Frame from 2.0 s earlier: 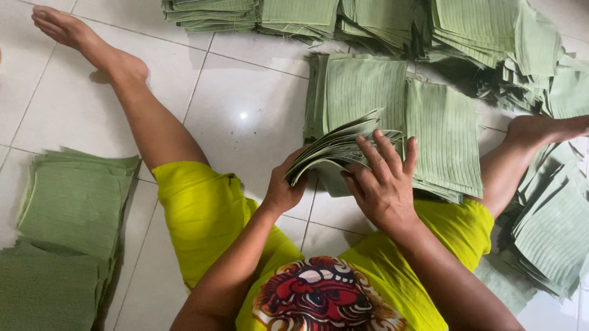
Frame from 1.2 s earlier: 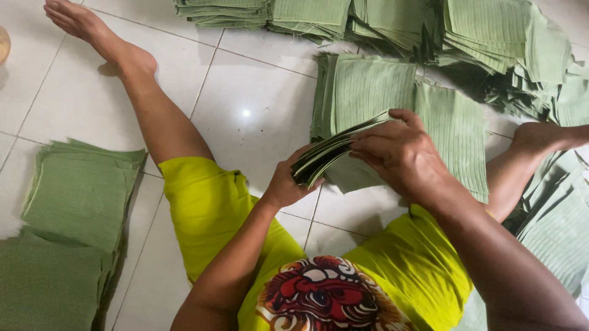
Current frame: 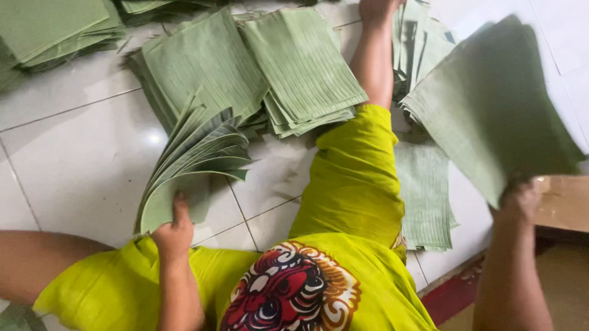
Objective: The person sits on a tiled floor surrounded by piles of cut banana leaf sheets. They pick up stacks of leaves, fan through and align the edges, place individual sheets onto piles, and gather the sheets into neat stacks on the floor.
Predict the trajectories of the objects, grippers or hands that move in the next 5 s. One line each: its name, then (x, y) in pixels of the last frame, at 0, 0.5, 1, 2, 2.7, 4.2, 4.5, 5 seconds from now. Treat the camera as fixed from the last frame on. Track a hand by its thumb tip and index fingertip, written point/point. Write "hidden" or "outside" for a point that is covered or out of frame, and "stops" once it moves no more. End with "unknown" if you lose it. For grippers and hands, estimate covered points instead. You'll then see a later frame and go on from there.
small bundle of banana leaf sheets: (189, 165) (195, 161) (254, 177) (215, 162) (210, 168) (197, 165) (196, 167) (215, 176)
batch of gray-green banana leaf sheets: (492, 110) (428, 93) stops
batch of ribbed banana leaf sheets: hidden hidden hidden hidden hidden outside (306, 55) (246, 90)
left hand: (180, 196)/(173, 188) (185, 195)/(182, 188) (225, 213)/(215, 192) (207, 190)/(193, 173) (220, 194)/(191, 171) (168, 201)/(160, 197) (166, 204)/(160, 198) (187, 212)/(181, 202)
right hand: (483, 186)/(506, 170) (432, 250)/(439, 246) (281, 181)/(280, 118) (243, 157)/(219, 125) (217, 166)/(208, 159) outside (352, 90)/(354, 87) (292, 183)/(302, 148)

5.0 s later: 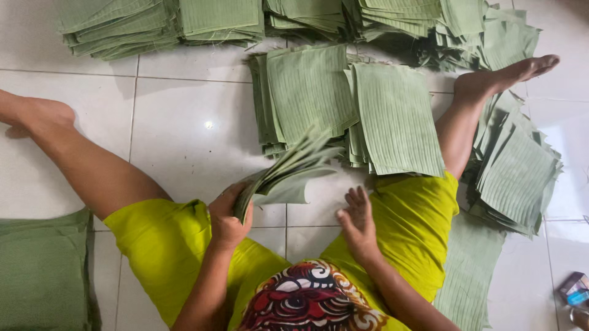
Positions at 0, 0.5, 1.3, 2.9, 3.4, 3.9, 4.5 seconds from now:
small bundle of banana leaf sheets: (283, 175) (296, 174) (298, 165) (298, 169) (250, 140) (180, 145) (282, 172)
batch of pale banana leaf sheets: hidden hidden hidden (374, 132) (411, 54) (413, 103) (397, 121)
left hand: (248, 195)/(248, 185) (266, 193)/(260, 170) (269, 182)/(252, 156) (280, 175)/(278, 155) (208, 177)/(204, 164) (167, 186)/(168, 192) (245, 189)/(244, 190)
right hand: (340, 210)/(360, 183) (303, 194)/(310, 166) (308, 179)/(308, 159) (383, 115)/(386, 109) (523, 43)/(519, 38) (426, 154)/(424, 152) (324, 204)/(347, 163)

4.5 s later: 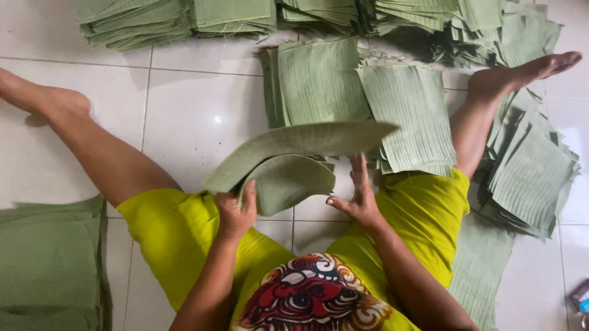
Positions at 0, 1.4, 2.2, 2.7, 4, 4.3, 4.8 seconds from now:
small bundle of banana leaf sheets: (290, 165) (296, 174) (298, 173) (302, 163) (311, 158) (302, 168) (301, 174)
left hand: (253, 182)/(252, 182) (269, 175)/(271, 168) (278, 178)/(280, 159) (278, 171)/(279, 153) (283, 170)/(281, 156) (286, 181)/(288, 163) (292, 183)/(291, 162)
right hand: (331, 199)/(356, 158) (341, 179)/(335, 157) (325, 174)/(324, 159) (330, 159)/(330, 148) (330, 165)/(328, 147) (321, 170)/(316, 145) (353, 146)/(348, 143)

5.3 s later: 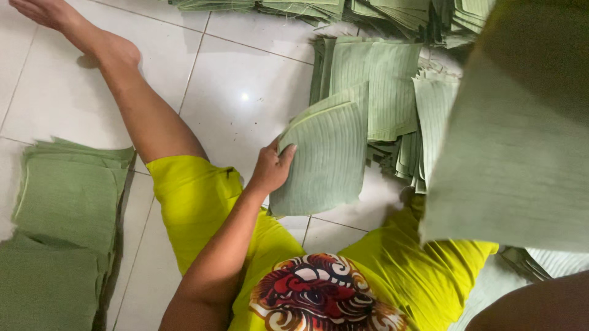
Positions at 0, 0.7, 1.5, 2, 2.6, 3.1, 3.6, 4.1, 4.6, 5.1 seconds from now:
small bundle of banana leaf sheets: (322, 156) (295, 192) (298, 175) (300, 176) (299, 178) (338, 166) (330, 178) (324, 193) (189, 167) (46, 279)
large green banana leaf sheet: (511, 138) (389, 183) (399, 60) (374, 94) stops
small light green banana leaf sheet: hidden hidden hidden hidden hidden hidden hidden hidden (320, 196) (347, 175)
left hand: (293, 147)/(294, 139) (311, 175)/(302, 116) (267, 154)/(258, 145) (274, 165)/(258, 155) (281, 166)/(267, 157) (298, 170)/(301, 160) (296, 161)/(298, 141) (306, 173)/(309, 166) (143, 174)/(138, 164) outside
right hand: (528, 156)/(527, 149) (466, 156)/(466, 150) (404, 119)/(413, 114) (370, 149)/(368, 146) (320, 181)/(331, 169) (343, 183)/(345, 177) (352, 180)/(346, 178) (352, 187)/(347, 177) (332, 191)/(332, 180) (353, 172)/(349, 155)

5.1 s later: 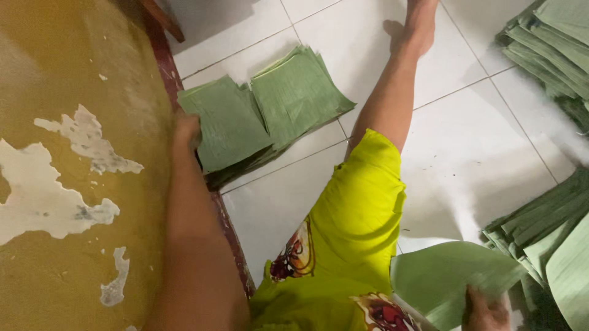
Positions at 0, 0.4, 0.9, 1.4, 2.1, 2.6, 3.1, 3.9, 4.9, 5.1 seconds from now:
small light green banana leaf sheet: (451, 280) (488, 279) (423, 229) (318, 91) (296, 90) (284, 90) stops
left hand: (200, 109)/(193, 97) (206, 133)/(180, 109) (370, 198)/(388, 173) (294, 90)/(294, 86) (303, 139)/(298, 102) (341, 134)/(338, 101) (412, 258)/(423, 246) (408, 256)/(418, 241) (481, 283)/(509, 275) (471, 274)/(490, 258)
right hand: (471, 289)/(483, 273) (494, 291)/(504, 280) (461, 237)/(469, 222) (452, 251)/(451, 243) (434, 280)/(435, 272) (475, 289)/(482, 279) outside outside outside outside

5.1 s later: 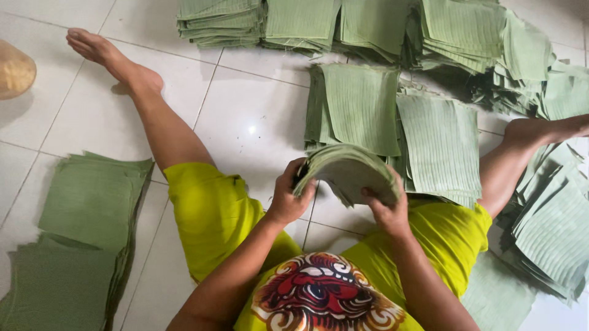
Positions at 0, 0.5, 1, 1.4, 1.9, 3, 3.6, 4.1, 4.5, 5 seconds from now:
thick stack of banana leaf sheets: (350, 170) (340, 169) (336, 180) (333, 181) (315, 176) (345, 160) (329, 178) (321, 172) (324, 168) (323, 162)
small gray-green banana leaf sheet: hidden (336, 200) (325, 212) (331, 215) (295, 201) (59, 288) stops
left hand: (315, 180)/(312, 161) (310, 169)/(310, 165) (299, 176)/(304, 158) (306, 198)/(297, 194) (256, 190)/(252, 189) (215, 165)/(227, 157) (295, 185)/(296, 169) (68, 69)/(77, 34) (81, 87)/(88, 46) (282, 183)/(222, 132)
right hand: (366, 192)/(377, 171) (367, 180)/(365, 176) (356, 201)/(355, 191) (354, 202)/(353, 192) (353, 207)/(350, 197) (373, 191)/(374, 183) (349, 202)/(348, 191) (345, 192)/(347, 189) (353, 189)/(352, 186) (353, 173)/(347, 164)

